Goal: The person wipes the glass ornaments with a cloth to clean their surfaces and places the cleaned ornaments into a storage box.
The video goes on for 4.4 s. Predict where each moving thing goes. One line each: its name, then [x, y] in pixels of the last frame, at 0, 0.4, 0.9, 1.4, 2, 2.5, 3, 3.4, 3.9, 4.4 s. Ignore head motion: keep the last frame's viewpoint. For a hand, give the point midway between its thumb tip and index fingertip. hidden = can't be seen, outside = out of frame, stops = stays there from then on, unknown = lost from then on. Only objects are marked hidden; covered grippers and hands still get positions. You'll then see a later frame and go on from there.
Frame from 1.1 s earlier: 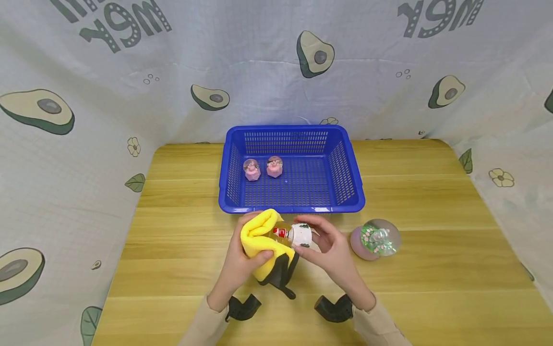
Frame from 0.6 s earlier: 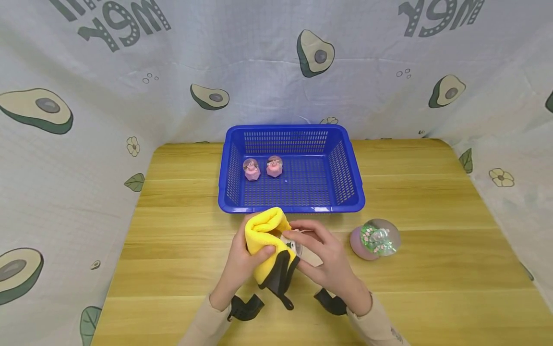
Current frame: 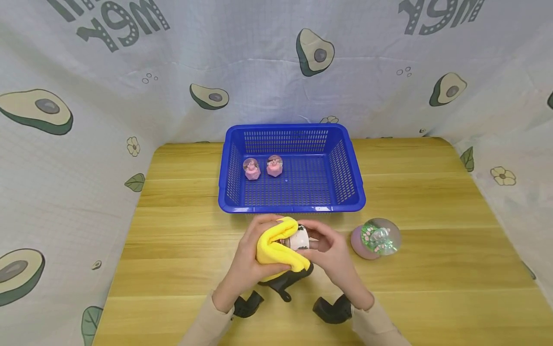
yellow cloth with black trim: [276, 252] [281, 248] [274, 248] [268, 250] [270, 254] [277, 249] [282, 251] [277, 248] [268, 253] [265, 249]
small Santa snow globe with white base: [295, 238] [298, 249] [294, 237] [289, 242] [291, 247] [296, 237] [304, 253] [295, 250] [287, 243] [287, 254]
left hand: [296, 245] [301, 252] [293, 242] [287, 234] [284, 232] [294, 243] [304, 260] [296, 249] [287, 237] [274, 228]
right hand: [306, 239] [305, 241] [301, 236] [300, 244] [299, 250] [307, 235] [307, 244] [300, 239] [298, 244] [293, 261]

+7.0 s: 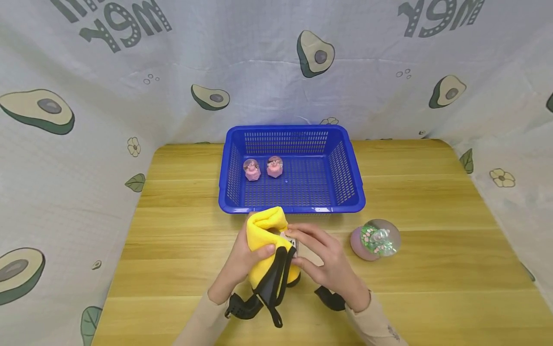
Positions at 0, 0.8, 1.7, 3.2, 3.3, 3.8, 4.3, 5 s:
small Santa snow globe with white base: [288, 242] [293, 231] [313, 220] [293, 238] [294, 238] [295, 236] [293, 240] [295, 246]
left hand: [282, 232] [272, 230] [269, 230] [287, 236] [294, 241] [296, 242] [291, 234] [292, 240]
right hand: [299, 248] [311, 238] [320, 226] [307, 239] [307, 237] [304, 236] [301, 240] [303, 252]

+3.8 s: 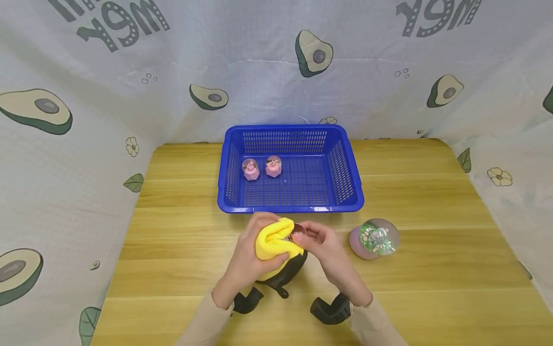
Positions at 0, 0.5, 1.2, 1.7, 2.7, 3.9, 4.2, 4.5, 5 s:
left hand: [295, 242] [290, 233] [291, 239] [298, 246] [293, 234] [292, 237] [297, 243] [301, 251] [295, 240]
right hand: [303, 235] [300, 239] [302, 252] [307, 237] [302, 235] [304, 249] [307, 241] [306, 231] [301, 232]

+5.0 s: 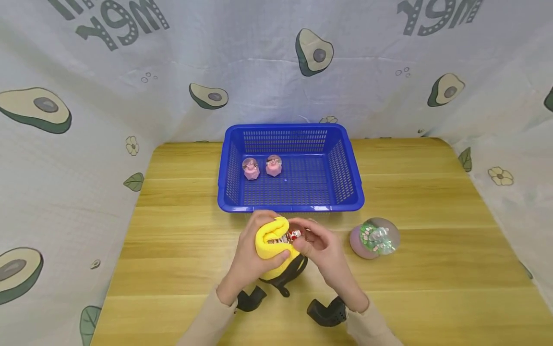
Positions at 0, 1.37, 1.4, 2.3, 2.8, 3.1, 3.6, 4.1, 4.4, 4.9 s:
yellow cloth with black trim: [273, 250] [277, 252] [277, 252] [275, 262] [273, 261] [271, 256] [254, 253] [250, 256] stops
small Santa snow globe with white base: [288, 237] [293, 238] [293, 238] [291, 245] [289, 247] [293, 235] [307, 180] [300, 155] [298, 148] [295, 153]
left hand: [295, 240] [300, 242] [301, 242] [289, 238] [284, 233] [280, 235] [254, 234] [248, 237] stops
right hand: [301, 231] [306, 233] [307, 232] [302, 243] [299, 247] [306, 232] [316, 173] [310, 147] [308, 139] [305, 145]

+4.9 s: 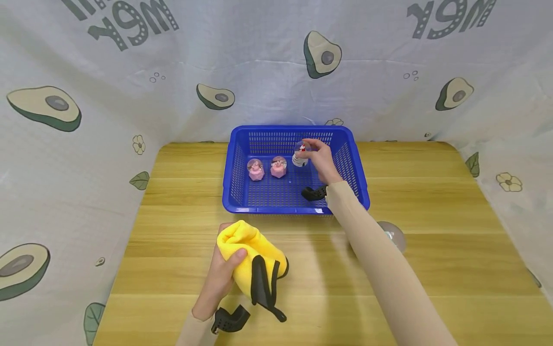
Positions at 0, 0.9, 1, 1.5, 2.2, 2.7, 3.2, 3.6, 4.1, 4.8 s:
small Santa snow globe with white base: [302, 155] [299, 163] stops
right hand: [310, 147] [307, 156] [307, 156] [311, 148] [332, 141] [373, 162] [405, 202] [418, 232] [405, 245] [386, 247]

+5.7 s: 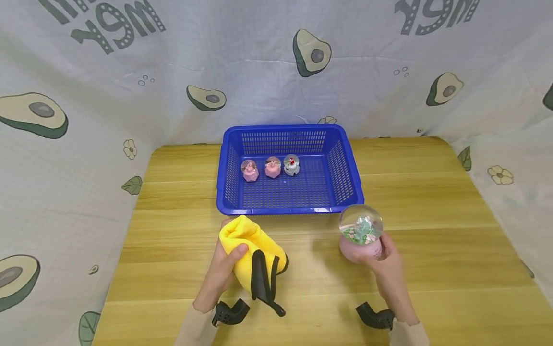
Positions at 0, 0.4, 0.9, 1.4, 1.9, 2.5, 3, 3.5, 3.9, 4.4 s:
yellow cloth with black trim: [254, 255] [256, 253] [255, 249] [257, 240] [264, 253] [273, 253] [261, 247] stops
large snow globe with pink base: [361, 235] [344, 236] [315, 247] [306, 250] [307, 249] [308, 251] [295, 243] [291, 241] [286, 246] [291, 248]
left hand: [255, 235] [256, 235] [255, 232] [264, 225] [283, 240] [298, 248] [282, 234] [277, 227] [271, 225] [282, 236]
right hand: [374, 241] [359, 241] [336, 248] [325, 254] [324, 252] [322, 242] [321, 239] [312, 244] [304, 257] [311, 258]

